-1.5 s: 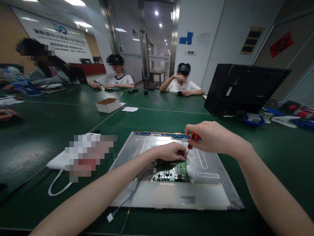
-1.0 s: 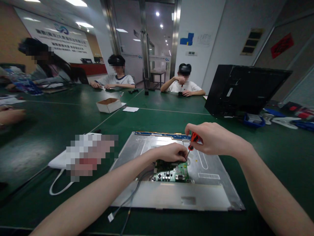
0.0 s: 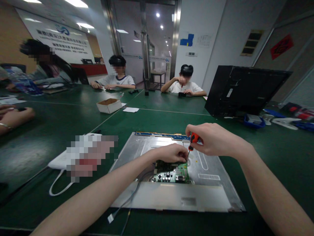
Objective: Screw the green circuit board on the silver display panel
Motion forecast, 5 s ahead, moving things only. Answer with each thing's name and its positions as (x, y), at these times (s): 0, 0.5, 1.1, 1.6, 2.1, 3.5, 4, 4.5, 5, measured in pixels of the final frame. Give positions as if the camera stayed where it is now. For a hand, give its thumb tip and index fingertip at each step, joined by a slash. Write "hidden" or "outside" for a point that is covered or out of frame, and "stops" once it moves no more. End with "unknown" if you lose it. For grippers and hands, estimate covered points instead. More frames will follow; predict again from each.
right hand: (192, 144)/(188, 139) (191, 145)/(190, 139) (192, 141)/(190, 138) (192, 142)/(191, 139) (192, 141)/(190, 139) (192, 144)/(191, 140) (190, 143)/(191, 139) (190, 141)/(193, 139) (192, 138)/(195, 136)

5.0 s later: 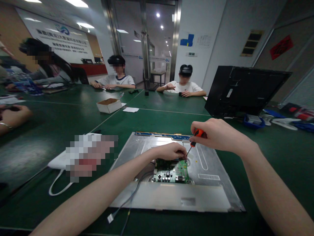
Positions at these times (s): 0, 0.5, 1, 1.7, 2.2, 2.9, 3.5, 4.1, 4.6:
orange and black screwdriver: (195, 140) (199, 137) (201, 136) (201, 136) (201, 136) (200, 136) (207, 139) (208, 147) (208, 148)
left hand: (182, 158)/(185, 162) (177, 138)/(179, 141) (158, 147)/(161, 148) (157, 146)/(159, 149) (159, 148)/(161, 152) (168, 154)/(169, 157) (184, 178)/(188, 181) (189, 180)/(189, 185) (187, 186)/(189, 186)
right hand: (192, 139)/(194, 136) (196, 135)/(199, 133) (198, 134)/(201, 132) (199, 134)/(201, 131) (198, 134)/(201, 131) (198, 135)/(200, 131) (203, 139)/(208, 135) (210, 138)/(210, 143) (210, 137)/(211, 142)

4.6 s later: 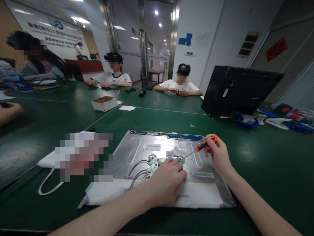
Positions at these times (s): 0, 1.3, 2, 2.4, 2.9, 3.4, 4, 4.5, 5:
orange and black screwdriver: (202, 146) (203, 145) (210, 153) (199, 161) (195, 163) stops
right hand: (205, 136)/(205, 141) (206, 135)/(205, 138) (216, 144)/(215, 135) (203, 161)/(200, 143) (198, 164)/(197, 146) (189, 163)/(193, 146) (188, 161)/(197, 147) (194, 162)/(196, 143) (191, 160)/(194, 146)

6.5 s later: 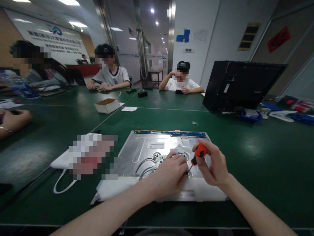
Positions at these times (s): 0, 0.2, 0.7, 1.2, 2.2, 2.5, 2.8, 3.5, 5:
right hand: (198, 158)/(196, 141) (197, 156)/(197, 141) (199, 156)/(196, 141) (194, 156)/(201, 147) (199, 156)/(195, 139) (194, 155)/(198, 143) (199, 154)/(196, 139) stops

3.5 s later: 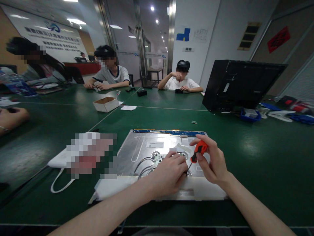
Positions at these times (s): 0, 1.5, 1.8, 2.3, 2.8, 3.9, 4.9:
right hand: (198, 154)/(195, 138) (194, 152)/(194, 138) (193, 154)/(192, 138) (190, 153)/(194, 139) (195, 153)/(193, 137) (198, 155)/(191, 139) (197, 156)/(192, 140)

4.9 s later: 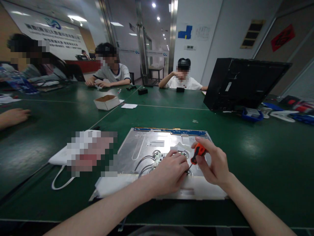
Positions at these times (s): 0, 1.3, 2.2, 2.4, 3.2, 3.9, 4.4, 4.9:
left hand: (186, 173)/(188, 174) (184, 174)/(186, 175) (180, 174)/(185, 172) (180, 173)/(184, 173) (178, 173)/(181, 176) (179, 173)/(181, 176) (187, 173)/(189, 173) (186, 173)/(190, 173)

